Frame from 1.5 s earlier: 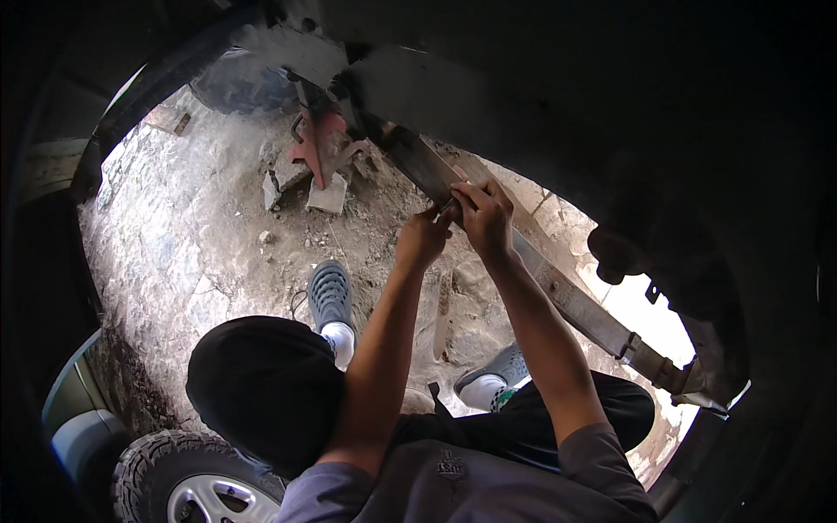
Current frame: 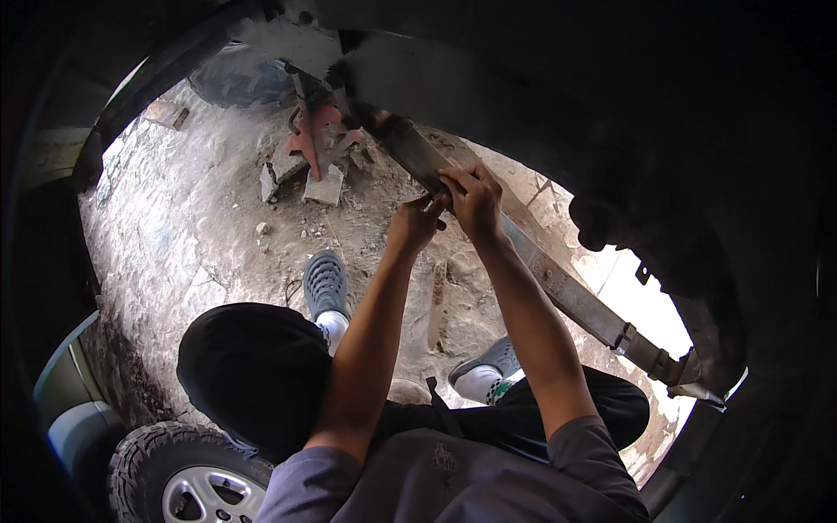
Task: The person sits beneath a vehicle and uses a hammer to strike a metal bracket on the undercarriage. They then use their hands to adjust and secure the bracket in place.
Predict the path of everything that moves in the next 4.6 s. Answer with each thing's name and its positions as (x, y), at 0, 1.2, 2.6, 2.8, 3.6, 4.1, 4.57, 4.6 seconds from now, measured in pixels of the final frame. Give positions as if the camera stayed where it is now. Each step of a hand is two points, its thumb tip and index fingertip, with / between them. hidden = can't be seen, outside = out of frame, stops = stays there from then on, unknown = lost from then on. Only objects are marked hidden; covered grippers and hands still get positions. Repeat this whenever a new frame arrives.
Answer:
right hand: (443, 179)/(444, 169) (456, 190)/(456, 179) (438, 176)/(438, 165) (464, 198)/(465, 187) (445, 177)/(447, 167) stops

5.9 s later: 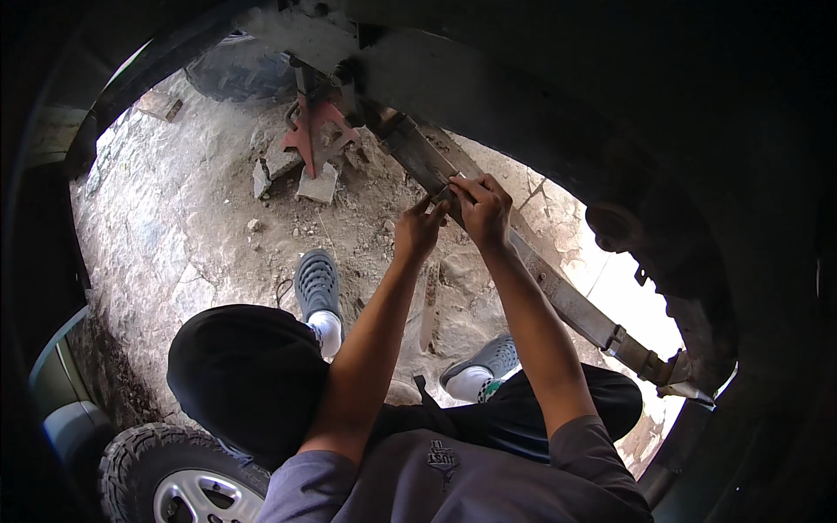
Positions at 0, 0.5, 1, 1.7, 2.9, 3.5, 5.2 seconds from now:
wooden-handled wire brush: (428, 307) (428, 307) (428, 307) (428, 307) (428, 307) (428, 307) (413, 293)
left hand: (446, 202)/(438, 195) (445, 205)/(434, 196) (444, 203)/(436, 195) (445, 204)/(434, 196) (447, 206)/(435, 198) (448, 204)/(434, 195) (373, 270)/(388, 284)
right hand: (455, 189)/(456, 178) (439, 171)/(440, 161) (447, 182)/(448, 171) (442, 176)/(443, 165) (460, 196)/(463, 186) (461, 192)/(461, 182) (413, 323)/(424, 312)

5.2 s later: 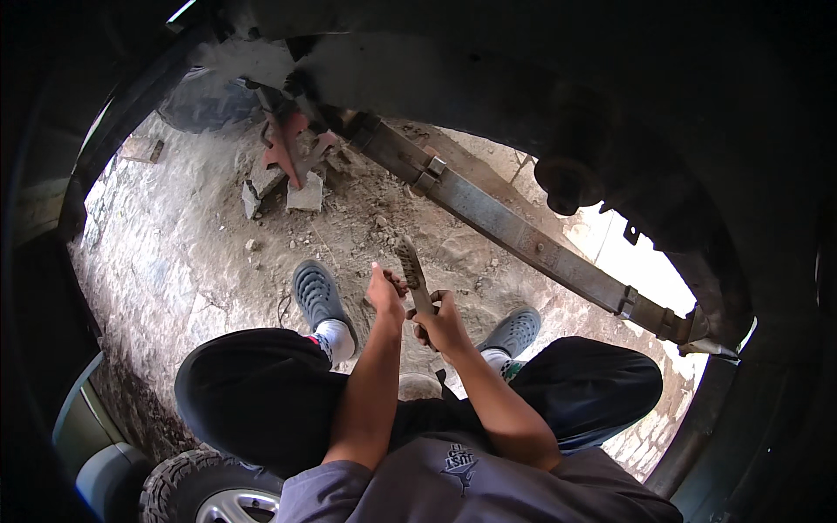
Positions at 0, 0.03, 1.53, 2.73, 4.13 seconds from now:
wooden-handled wire brush: (416, 278) (416, 275) (459, 164) (457, 159) (448, 201)
left hand: (376, 262)/(392, 273) (374, 259)/(392, 270) (354, 251)/(373, 260) (356, 237)/(374, 248) (364, 236)/(379, 249)
right hand: (420, 309)/(431, 296) (422, 310)/(431, 294) (434, 192)/(466, 172) (429, 192)/(467, 165) (428, 225)/(462, 198)

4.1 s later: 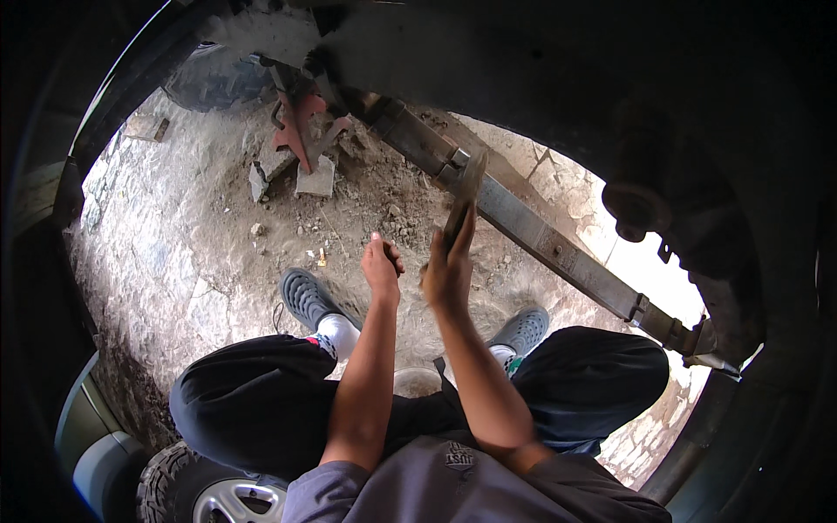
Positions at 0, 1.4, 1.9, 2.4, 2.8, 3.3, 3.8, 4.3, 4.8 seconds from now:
wooden-handled wire brush: (463, 203) (462, 203) (472, 178) (472, 186) (480, 167) (425, 167) (450, 158) (440, 157) (446, 153)
left hand: (372, 233)/(387, 247) (369, 230)/(385, 238) (364, 234)/(380, 243) (369, 235)/(384, 244) (360, 238)/(375, 246) stops
right hand: (441, 226)/(475, 199) (438, 229)/(479, 198) (458, 222)/(487, 180) (485, 231)/(483, 186) (486, 210)/(493, 164) (428, 219)/(445, 171) (438, 193)/(465, 152) (426, 187)/(458, 151) (426, 184)/(457, 147)

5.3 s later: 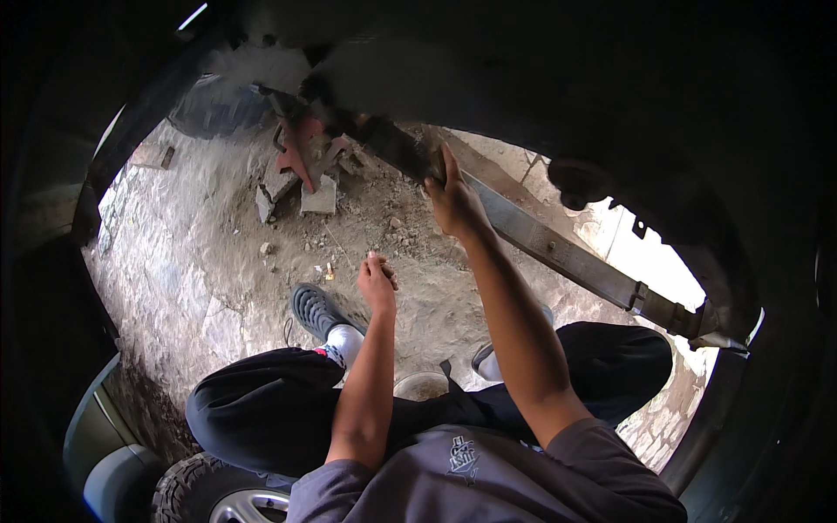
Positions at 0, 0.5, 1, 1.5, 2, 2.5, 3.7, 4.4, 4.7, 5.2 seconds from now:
wooden-handled wire brush: (435, 160) (459, 185) (457, 175) (438, 167) (462, 192) (449, 224) (458, 206) (461, 180) (461, 189) (456, 207)
left hand: (368, 252)/(383, 261) (372, 255)/(387, 263) (381, 253)/(396, 262) (388, 238)/(404, 247) (363, 239)/(379, 248) (333, 236)/(354, 242) (358, 229)/(381, 235) stops
right hand: (425, 182)/(448, 143) (474, 234)/(476, 189) (468, 221)/(471, 177) (445, 206)/(451, 158) (443, 227)/(474, 198) (432, 252)/(467, 222) (433, 229)/(470, 206) (439, 203)/(474, 185) (433, 214)/(470, 191) (436, 239)/(463, 217)

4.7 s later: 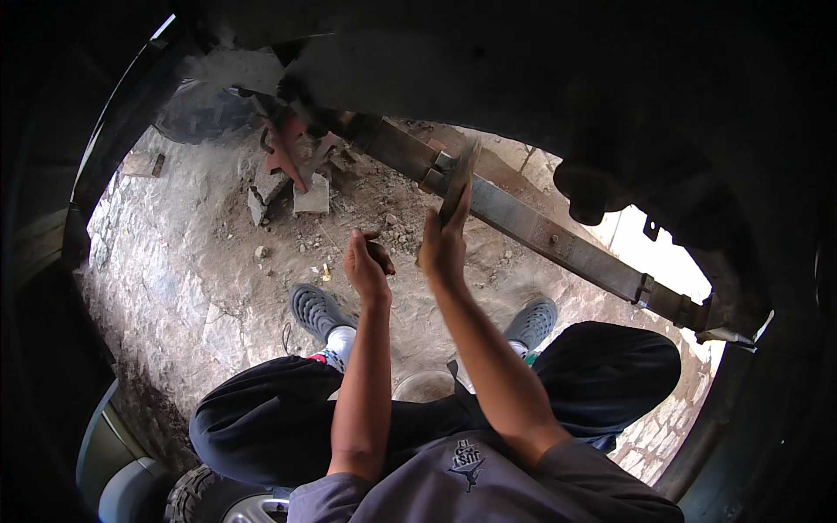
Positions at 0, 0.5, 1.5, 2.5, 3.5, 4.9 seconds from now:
wooden-handled wire brush: (458, 183) (454, 202) (452, 169) (437, 160) (420, 168) (422, 152)
left hand: (350, 232)/(375, 236) (353, 233)/(377, 237) (370, 232)/(391, 236) (367, 227)/(387, 233) (352, 235)/(373, 240) (365, 228)/(381, 233)
right hand: (429, 210)/(467, 185) (434, 236)/(461, 212) (452, 217)/(466, 164) (433, 189)/(455, 144) (424, 215)/(444, 163) (415, 184)/(445, 141)

